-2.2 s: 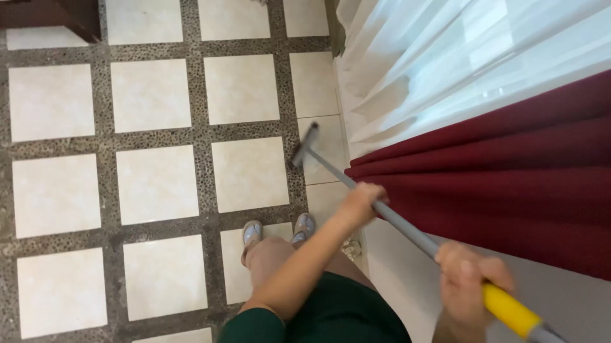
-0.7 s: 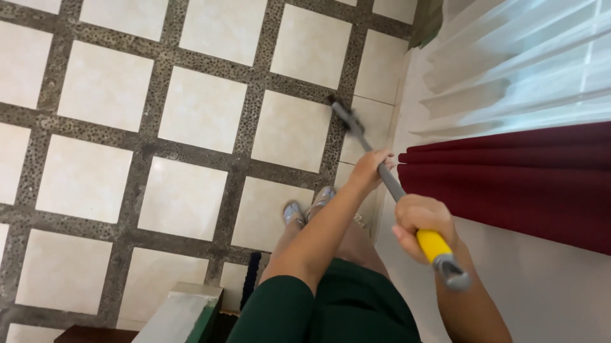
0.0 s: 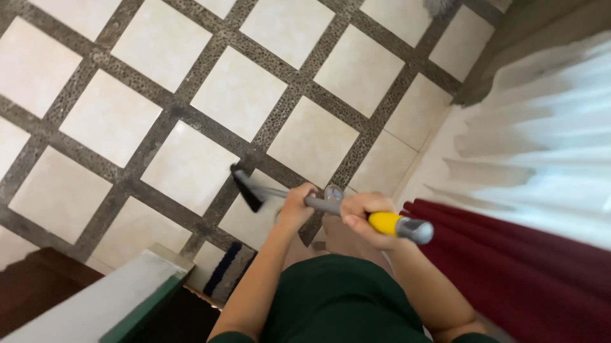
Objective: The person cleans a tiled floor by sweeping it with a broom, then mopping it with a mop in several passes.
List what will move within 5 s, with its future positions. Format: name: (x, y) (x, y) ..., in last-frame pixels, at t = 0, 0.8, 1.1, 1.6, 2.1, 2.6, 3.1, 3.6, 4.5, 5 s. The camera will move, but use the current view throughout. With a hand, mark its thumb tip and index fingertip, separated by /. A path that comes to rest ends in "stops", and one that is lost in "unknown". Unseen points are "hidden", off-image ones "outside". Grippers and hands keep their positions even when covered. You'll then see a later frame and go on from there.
grey broom with yellow grip: (317, 204) (399, 180) (380, 162) (369, 146) (267, 153) (245, 128) (211, 114) (250, 84) (362, 53) (309, 70)
left hand: (316, 199)/(319, 192) (383, 174)/(382, 174) (372, 151)/(371, 152) (374, 137)/(371, 119) (282, 148)/(272, 130) (278, 121)/(268, 102) (224, 119)/(227, 109) (276, 86)/(272, 85) (369, 66)/(368, 65) (309, 85)/(307, 79)
right hand: (350, 220)/(369, 225) (501, 212)/(522, 212) (434, 183)/(450, 187) (456, 163)/(464, 166) (269, 151)/(276, 158) (258, 118)/(274, 124) (215, 93)/(219, 99) (259, 88)/(275, 94) (387, 45)/(397, 44) (357, 35)/(377, 41)

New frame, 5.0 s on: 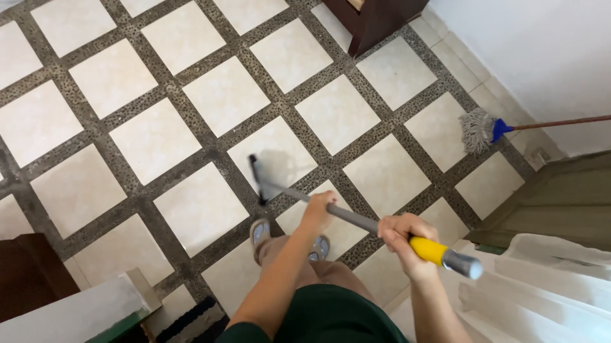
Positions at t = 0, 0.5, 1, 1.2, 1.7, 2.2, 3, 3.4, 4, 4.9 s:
grey broom with yellow grip: (337, 212) (373, 204) (266, 141) (320, 149) (270, 99) (280, 91) (346, 140) (441, 158) (444, 202) (472, 283)
left hand: (335, 206)/(335, 201) (382, 209)/(383, 208) (278, 153)/(282, 142) (331, 166)/(341, 154) (283, 125)/(293, 115) (288, 110)/(295, 101) (345, 155)/(342, 153) (437, 172)/(432, 171) (426, 212)/(428, 208) (422, 295)/(433, 307)
right hand: (386, 231)/(402, 244) (385, 226)/(392, 230) (279, 136)/(289, 144) (328, 135)/(333, 144) (285, 72)/(285, 77) (284, 79)/(287, 83) (382, 136)/(385, 138) (472, 155)/(489, 166) (506, 207)/(530, 221) (536, 273)/(542, 287)

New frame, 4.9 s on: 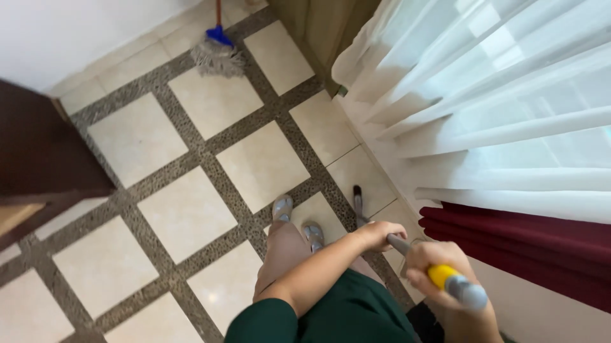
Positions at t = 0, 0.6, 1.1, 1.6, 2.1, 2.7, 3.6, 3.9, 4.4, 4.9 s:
grey broom with yellow grip: (395, 241) (365, 179) (373, 177) (419, 179) (478, 222) (445, 164) (405, 98) (400, 123) (357, 37) (399, 57)
left hand: (395, 243)/(406, 236) (370, 181)/(374, 173) (360, 190)/(369, 188) (396, 185)/(406, 182) (454, 234)/(463, 233) (418, 171)/(429, 167) (399, 112)/(404, 108) (396, 150)/(402, 147) (354, 49)/(352, 36) (393, 87)/(400, 81)
right hand: (407, 276)/(421, 278) (466, 240)/(465, 249) (418, 186)/(425, 197) (527, 231)/(527, 241) (538, 223)/(544, 230) (542, 186)/(539, 192) (498, 89)/(501, 103) (449, 67)/(453, 81) (415, 19)/(420, 30) outside

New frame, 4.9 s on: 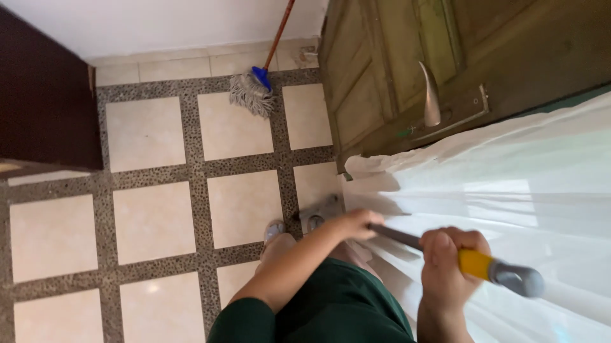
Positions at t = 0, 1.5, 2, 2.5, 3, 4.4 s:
grey broom with yellow grip: (380, 230) (330, 207) (274, 211) (175, 294) (221, 212) (181, 189)
left hand: (375, 233)/(383, 231) (335, 192)/(336, 189) (291, 188)/(292, 184) (199, 269)/(195, 261) (247, 188)/(242, 183) (212, 175)/(197, 166)
right hand: (443, 238)/(445, 250) (405, 234)/(418, 239) (271, 241)/(285, 243) (167, 311)/(182, 306) (205, 234)/(217, 238) (196, 149)/(198, 156)

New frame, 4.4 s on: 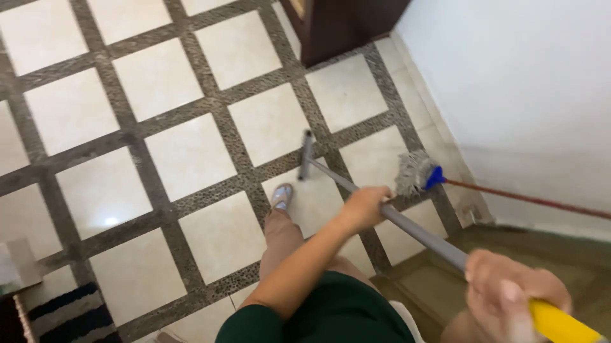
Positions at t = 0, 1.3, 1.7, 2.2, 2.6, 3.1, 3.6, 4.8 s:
grey broom with yellow grip: (391, 214) (295, 87) (379, 151) (422, 114) (473, 159) (502, 85) (497, 58) (552, 71)
left hand: (385, 213)/(389, 197) (306, 101)/(303, 89) (374, 169)/(383, 162) (402, 130)/(407, 123) (448, 175)/(456, 172) (472, 111)/(480, 103) (469, 95)/(470, 94) (510, 114)/(518, 114)
right hand: (510, 287)/(510, 297) (314, 98)/(318, 100) (409, 162)/(410, 170) (467, 134)/(472, 137) (537, 173)/(536, 181) (600, 112)/(593, 115) (587, 32)/(582, 32) outside

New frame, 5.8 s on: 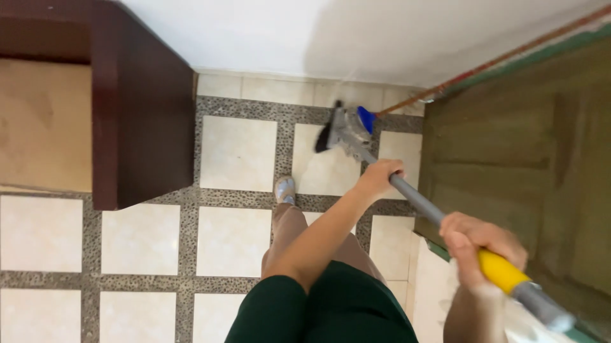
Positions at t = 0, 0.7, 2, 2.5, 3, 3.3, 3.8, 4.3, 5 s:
grey broom with yellow grip: (401, 186) (394, 250) outside (547, 282) (557, 280) (535, 264) (555, 187) (552, 273) outside
left hand: (396, 179)/(396, 175) (372, 229)/(376, 226) (510, 337)/(508, 336) (496, 273)/(494, 274) (500, 278)/(498, 277) (488, 271)/(487, 270) (507, 187)/(513, 188) (500, 270)/(508, 274) outside
right hand: (461, 231)/(465, 245) (461, 300)/(468, 303) outside outside outside outside outside outside outside

